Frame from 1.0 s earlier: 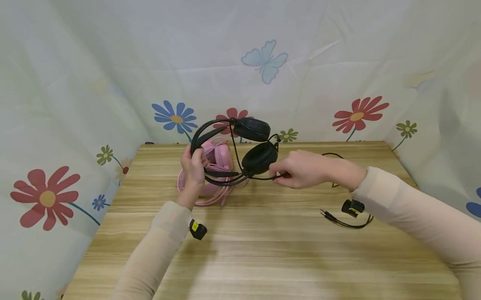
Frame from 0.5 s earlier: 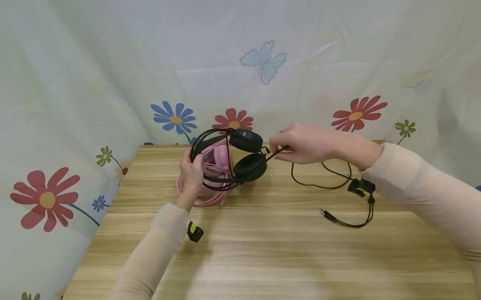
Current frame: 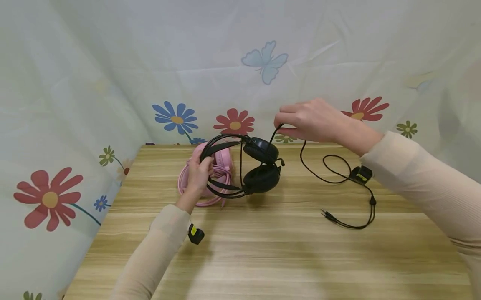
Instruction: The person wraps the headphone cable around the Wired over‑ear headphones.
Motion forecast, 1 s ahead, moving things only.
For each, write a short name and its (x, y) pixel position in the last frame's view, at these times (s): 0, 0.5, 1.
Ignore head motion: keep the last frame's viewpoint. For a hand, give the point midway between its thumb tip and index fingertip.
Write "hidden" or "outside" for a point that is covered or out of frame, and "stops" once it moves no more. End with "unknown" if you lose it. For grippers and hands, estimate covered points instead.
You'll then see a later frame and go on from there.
black wired over-ear headphones: (243, 166) (256, 174) (263, 182)
left hand: (217, 156) (226, 164) (229, 168)

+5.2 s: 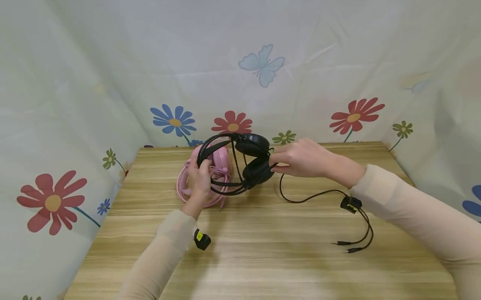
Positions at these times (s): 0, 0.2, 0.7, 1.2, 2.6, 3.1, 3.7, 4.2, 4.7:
black wired over-ear headphones: (238, 163) (243, 167) (249, 172) (259, 176) (269, 190) (269, 174) (258, 156) (253, 153) (240, 146)
left hand: (214, 157) (218, 161) (223, 165) (230, 167) (232, 170) (230, 163) (220, 156) (217, 156) (210, 155)
right hand: (276, 170) (276, 164) (277, 149) (276, 141) (277, 148) (274, 158) (265, 182) (265, 185) (268, 194)

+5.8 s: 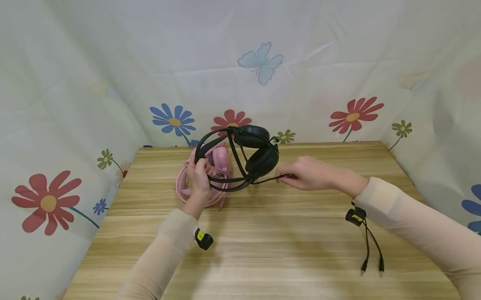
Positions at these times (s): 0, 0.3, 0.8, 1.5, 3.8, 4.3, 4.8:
black wired over-ear headphones: (239, 157) (242, 161) (246, 166) (250, 170) (274, 184) (272, 167) (259, 156)
left hand: (211, 159) (217, 163) (221, 165) (224, 167) (234, 169) (231, 161) (221, 158)
right hand: (282, 181) (282, 170) (286, 159) (281, 150) unknown

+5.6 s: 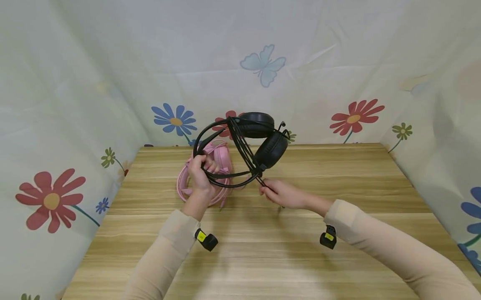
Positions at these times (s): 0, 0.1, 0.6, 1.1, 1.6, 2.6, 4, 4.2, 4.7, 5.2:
black wired over-ear headphones: (243, 149) (241, 149) (238, 155) (245, 164) (248, 172) (250, 176) (248, 174) (247, 173) (248, 172) (252, 175)
left hand: (210, 161) (209, 161) (209, 164) (216, 169) (222, 174) (224, 179) (221, 179) (221, 178) (222, 177) (227, 180)
right hand: (265, 190) (266, 192) (280, 193) (281, 182) (274, 179) (270, 183) (280, 182) (281, 182) (280, 179) (274, 178)

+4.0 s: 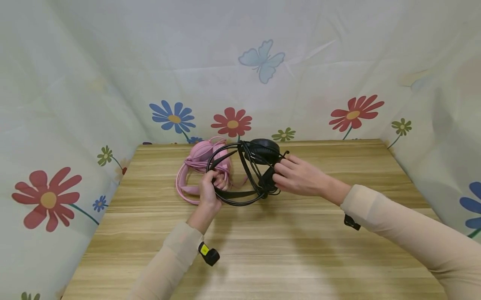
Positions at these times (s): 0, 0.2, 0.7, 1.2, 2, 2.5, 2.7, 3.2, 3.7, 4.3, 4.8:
black wired over-ear headphones: (247, 171) (246, 170) (247, 169) (251, 172) (252, 170) (253, 172) (253, 173) (252, 173) (252, 173) (254, 169) (261, 165)
left hand: (220, 176) (220, 175) (221, 175) (226, 177) (227, 176) (227, 177) (227, 177) (226, 177) (228, 176) (238, 166) (257, 164)
right hand: (279, 179) (280, 179) (279, 176) (273, 175) (266, 168) (267, 169) (268, 169) (266, 166) (272, 167) (275, 169) (277, 168)

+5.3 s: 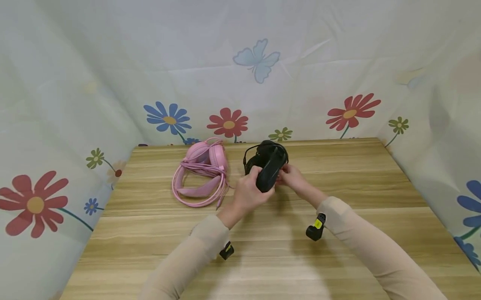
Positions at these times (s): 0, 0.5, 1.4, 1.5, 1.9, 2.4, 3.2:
black wired over-ear headphones: (266, 166) (276, 167) (280, 172) (281, 171) (285, 168) (287, 168) hidden
left hand: (271, 178) (281, 188) (283, 196) (284, 196) (289, 195) (293, 198) unknown
right hand: (279, 169) (288, 176) (312, 180) (313, 180) (316, 184) (315, 184) unknown

